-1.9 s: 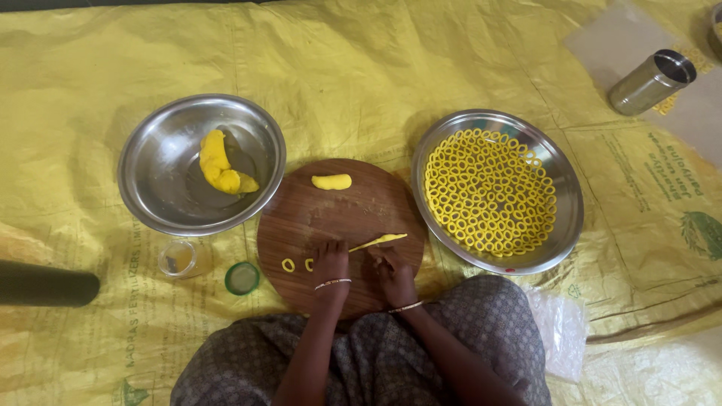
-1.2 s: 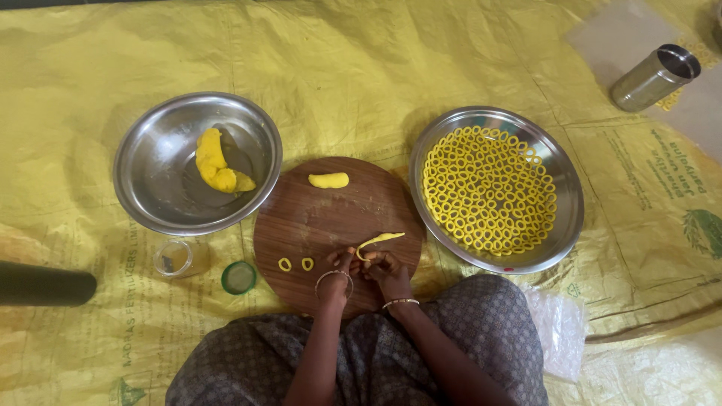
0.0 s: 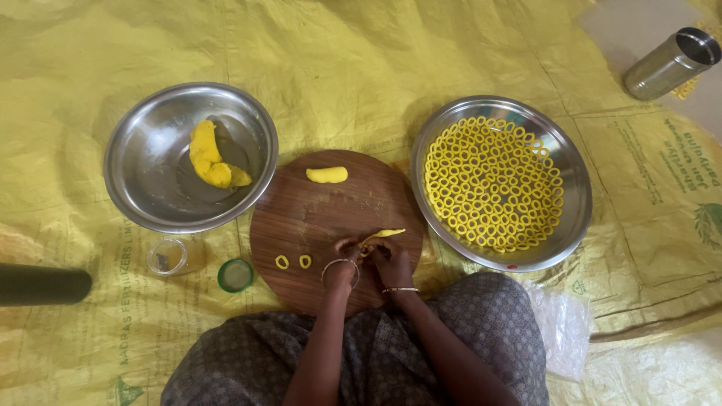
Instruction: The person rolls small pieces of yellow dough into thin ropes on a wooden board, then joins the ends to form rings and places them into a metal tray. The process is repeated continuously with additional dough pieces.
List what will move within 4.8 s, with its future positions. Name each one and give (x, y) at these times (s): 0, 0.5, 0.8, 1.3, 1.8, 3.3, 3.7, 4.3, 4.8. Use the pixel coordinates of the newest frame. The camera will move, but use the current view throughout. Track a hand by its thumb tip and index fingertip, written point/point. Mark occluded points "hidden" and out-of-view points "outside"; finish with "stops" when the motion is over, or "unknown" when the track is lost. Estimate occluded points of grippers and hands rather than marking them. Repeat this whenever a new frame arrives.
small yellow dough ring: hidden (364, 253) (364, 250) (358, 248) (346, 254) (341, 259) stops
left hand: (360, 247)/(356, 243) (363, 247)/(358, 245) (361, 248)/(357, 245) (358, 248)/(353, 238) (345, 251)/(345, 247) (335, 259)/(337, 247) stops
right hand: (371, 249)/(367, 243) (372, 250)/(368, 242) (374, 250)/(365, 237) (367, 253)/(362, 243) (366, 253)/(362, 241) (351, 261)/(345, 250) (349, 263)/(346, 249) (350, 263)/(342, 250) (355, 255)/(346, 244)

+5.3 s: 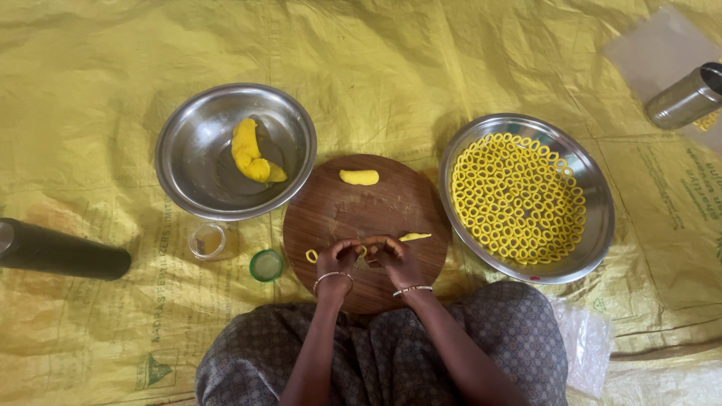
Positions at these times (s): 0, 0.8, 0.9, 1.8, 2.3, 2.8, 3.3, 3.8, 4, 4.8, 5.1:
thin yellow dough rope: (415, 236) (415, 236) (415, 236) (415, 236) (415, 236) (415, 236) (415, 236) (415, 236) (415, 236) (412, 242) (400, 255)
small yellow dough ring: (362, 251) (358, 249) (357, 247) (351, 245) (344, 243) (339, 242) (330, 241) (321, 240) stops
left hand: (360, 250)/(360, 242) (354, 246)/(356, 239) (353, 244)/(356, 239) (343, 241)/(346, 235) (338, 241)/(338, 233) (329, 240)/(335, 234) (298, 243)/(298, 232) (298, 239)/(298, 233) (302, 240)/(302, 234) (366, 268)/(365, 263) (354, 298)/(350, 288)
right hand: (372, 247)/(367, 242) (371, 243)/(365, 239) (371, 244)/(364, 241) (363, 257)/(357, 246) (355, 243)/(351, 241) (351, 240)/(345, 238) (328, 242)/(328, 235) (335, 247)/(328, 232) (364, 236)/(357, 224) (399, 258)/(399, 240) (387, 274)/(393, 246)

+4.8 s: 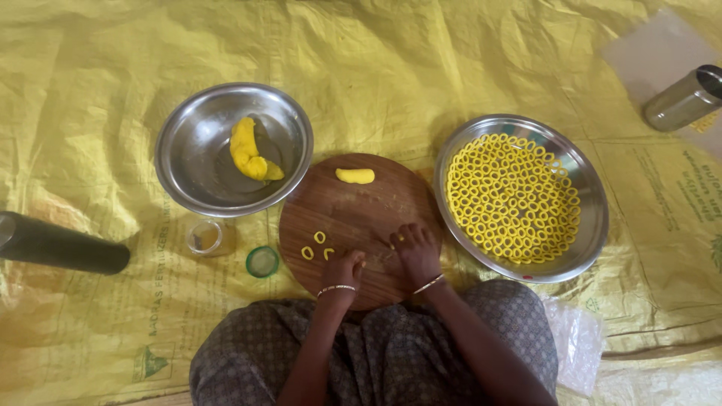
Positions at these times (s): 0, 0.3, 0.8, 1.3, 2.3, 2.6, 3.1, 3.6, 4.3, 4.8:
thin yellow dough rope: (408, 238) (397, 251) (391, 253) (385, 255) hidden hidden (388, 265) (386, 260) stops
left hand: (364, 264)/(362, 258) (352, 293)/(348, 284) (356, 302)/(347, 287) (347, 295)/(345, 285) (354, 292)/(347, 282) (354, 293)/(347, 282) (347, 293)/(347, 283) (353, 290)/(346, 279) (359, 291)/(353, 279) (361, 289)/(355, 279)
right hand: (396, 254)/(396, 236) (384, 269)/(390, 242) (367, 211)/(387, 181) (391, 270)/(389, 242) (373, 280)/(372, 254) (352, 243)/(360, 208) (367, 301)/(372, 264) (357, 247)/(363, 216) (362, 285)/(364, 252) (366, 291)/(366, 258)

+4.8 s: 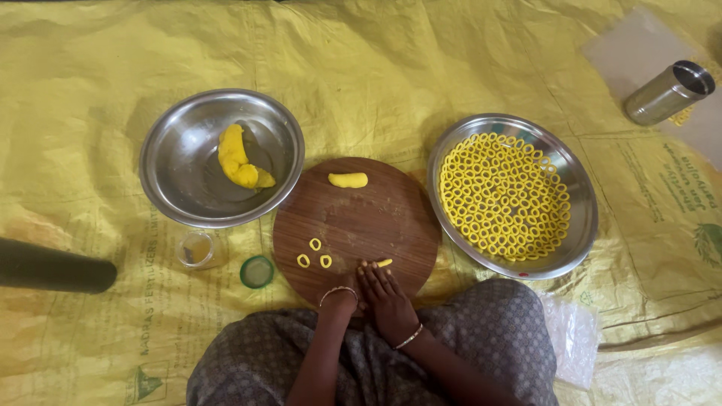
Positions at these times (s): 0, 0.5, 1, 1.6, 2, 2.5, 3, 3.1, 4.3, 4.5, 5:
right hand: (362, 299)/(360, 266) (358, 293)/(353, 258) (356, 285)/(353, 250) (360, 292)/(357, 257) (357, 277)/(357, 242) (355, 286)/(361, 246) (358, 290)/(363, 249) (356, 281)/(361, 241) (358, 281)/(365, 240) (361, 304)/(368, 261) (360, 277)/(368, 242)

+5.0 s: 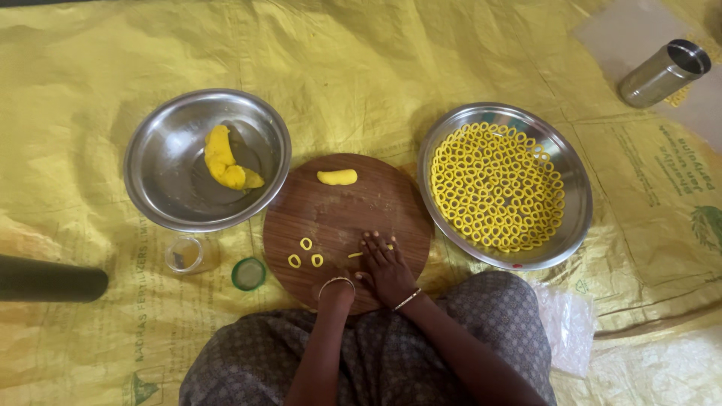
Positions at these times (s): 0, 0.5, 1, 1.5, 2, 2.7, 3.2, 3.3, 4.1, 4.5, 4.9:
left hand: (349, 286)/(347, 279) (351, 288)/(347, 288) (357, 284)/(346, 285) (351, 290)/(349, 294) (348, 290)/(347, 293) unknown
right hand: (356, 275)/(363, 240) (355, 282)/(365, 241) (360, 289)/(368, 249) (365, 292)/(372, 252) (366, 298)/(375, 255) (361, 272)/(369, 235) (357, 270)/(371, 231) (358, 270)/(372, 231) (370, 281)/(380, 242) (373, 288)/(385, 248) (375, 279)/(388, 238)

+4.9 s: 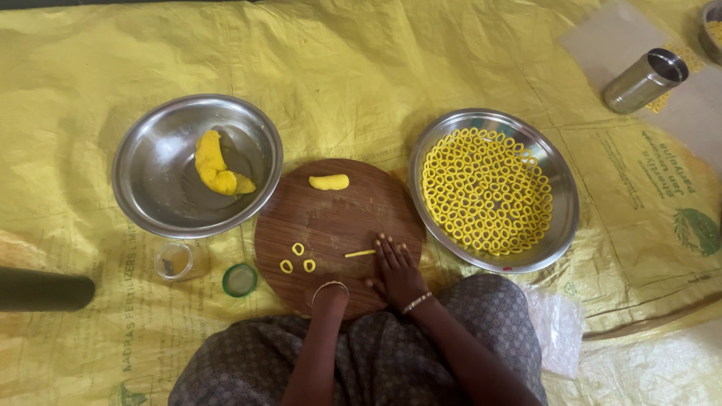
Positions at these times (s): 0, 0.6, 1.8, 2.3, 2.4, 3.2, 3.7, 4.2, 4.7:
thin yellow dough rope: (375, 251) (377, 256) (379, 243) (385, 252) (384, 250) (387, 246) (387, 247) (391, 246) (375, 247)
right hand: (366, 282)/(379, 241) (367, 286)/(383, 243) (374, 264)/(390, 230) (388, 278)/(402, 244) (383, 268)/(399, 235) (394, 272)/(411, 240) (363, 263)/(361, 247) (362, 260)/(360, 250) (349, 255)/(345, 246)

